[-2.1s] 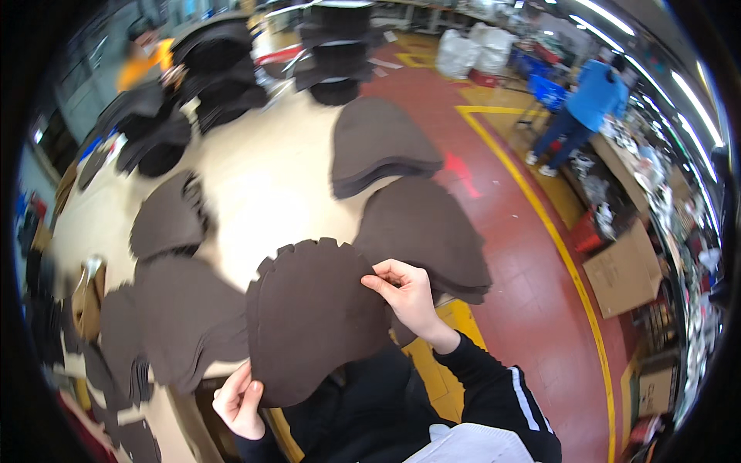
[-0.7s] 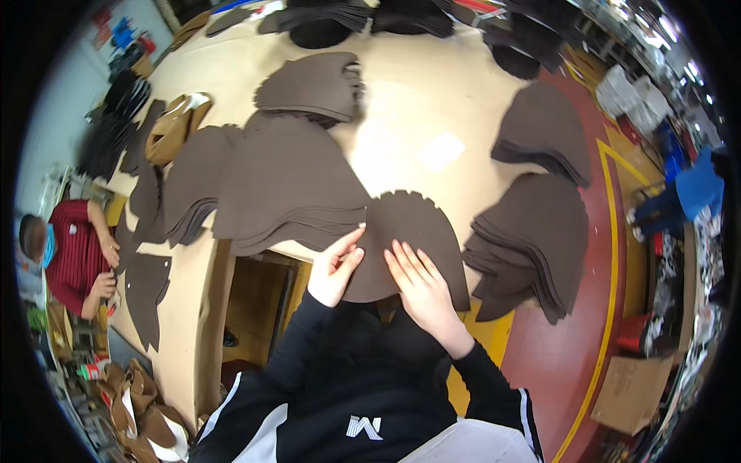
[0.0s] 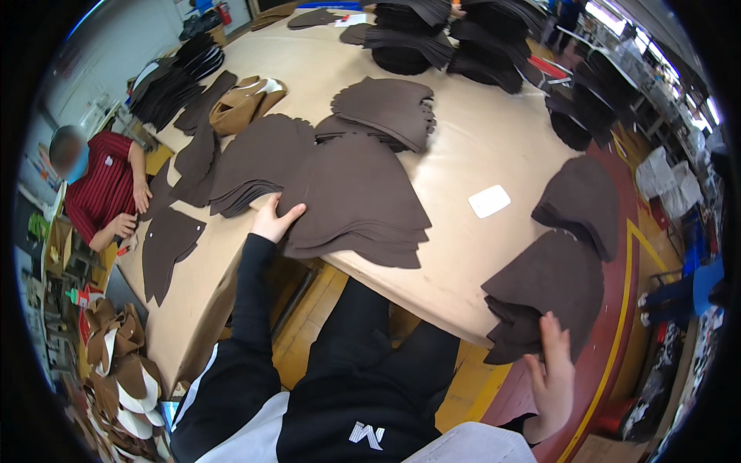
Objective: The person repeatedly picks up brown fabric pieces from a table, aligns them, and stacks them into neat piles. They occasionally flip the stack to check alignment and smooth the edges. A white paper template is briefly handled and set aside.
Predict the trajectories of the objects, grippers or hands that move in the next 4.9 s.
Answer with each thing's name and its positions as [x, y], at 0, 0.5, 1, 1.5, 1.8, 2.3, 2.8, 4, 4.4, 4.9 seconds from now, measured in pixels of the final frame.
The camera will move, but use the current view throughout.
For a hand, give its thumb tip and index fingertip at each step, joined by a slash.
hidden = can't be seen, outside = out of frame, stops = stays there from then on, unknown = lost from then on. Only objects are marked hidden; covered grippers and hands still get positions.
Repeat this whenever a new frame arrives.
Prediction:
stack of brown fabric pieces: [353, 199] [366, 212] [397, 182] [442, 222] [431, 229] [519, 243] [538, 282] [412, 229] [445, 231] [445, 226]
left hand: [301, 206]/[282, 193] [322, 210]/[330, 208] [368, 235]/[365, 215] [413, 253]/[402, 201] [386, 251]/[384, 196] [472, 251]/[478, 199] [506, 261]/[499, 227] [372, 242]/[370, 183] [409, 262]/[405, 165] [419, 246]/[409, 190]

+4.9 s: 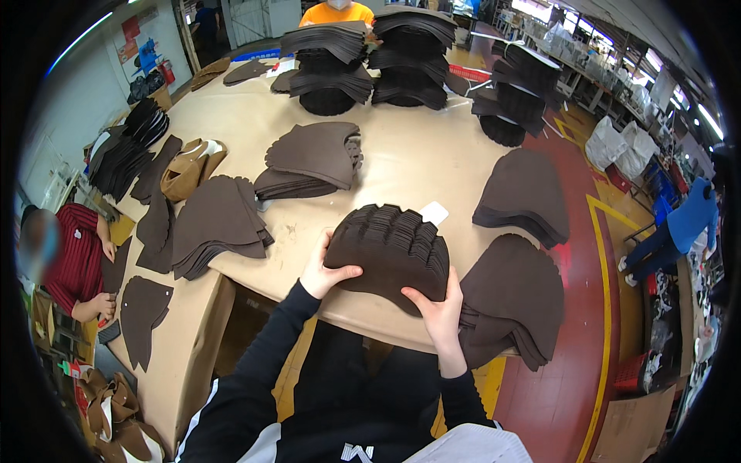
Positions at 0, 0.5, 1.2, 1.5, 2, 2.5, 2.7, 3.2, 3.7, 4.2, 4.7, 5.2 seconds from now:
stack of brown fabric pieces: [388, 252] [381, 259] [398, 279] [390, 277] [384, 277] [386, 280] [389, 279] [392, 279] [396, 280] stops
left hand: [362, 277]/[345, 227] [348, 292]/[341, 254] [325, 347]/[386, 319] [358, 376]/[384, 333] [382, 345]/[369, 287] [381, 347]/[370, 296] [382, 345]/[369, 295] [383, 346]/[366, 294] [387, 348]/[366, 288] [384, 350]/[364, 293] [379, 354]/[365, 292] [366, 352]/[368, 293]
right hand: [401, 290]/[430, 260] [401, 296]/[427, 264] [434, 286]/[439, 260] [407, 279]/[417, 253] [424, 287]/[425, 260] [420, 291]/[444, 261] [430, 285]/[443, 270] [416, 286]/[432, 269] [420, 293]/[407, 283] [405, 291]/[426, 288] [404, 296]/[416, 289] [413, 300]/[407, 292]

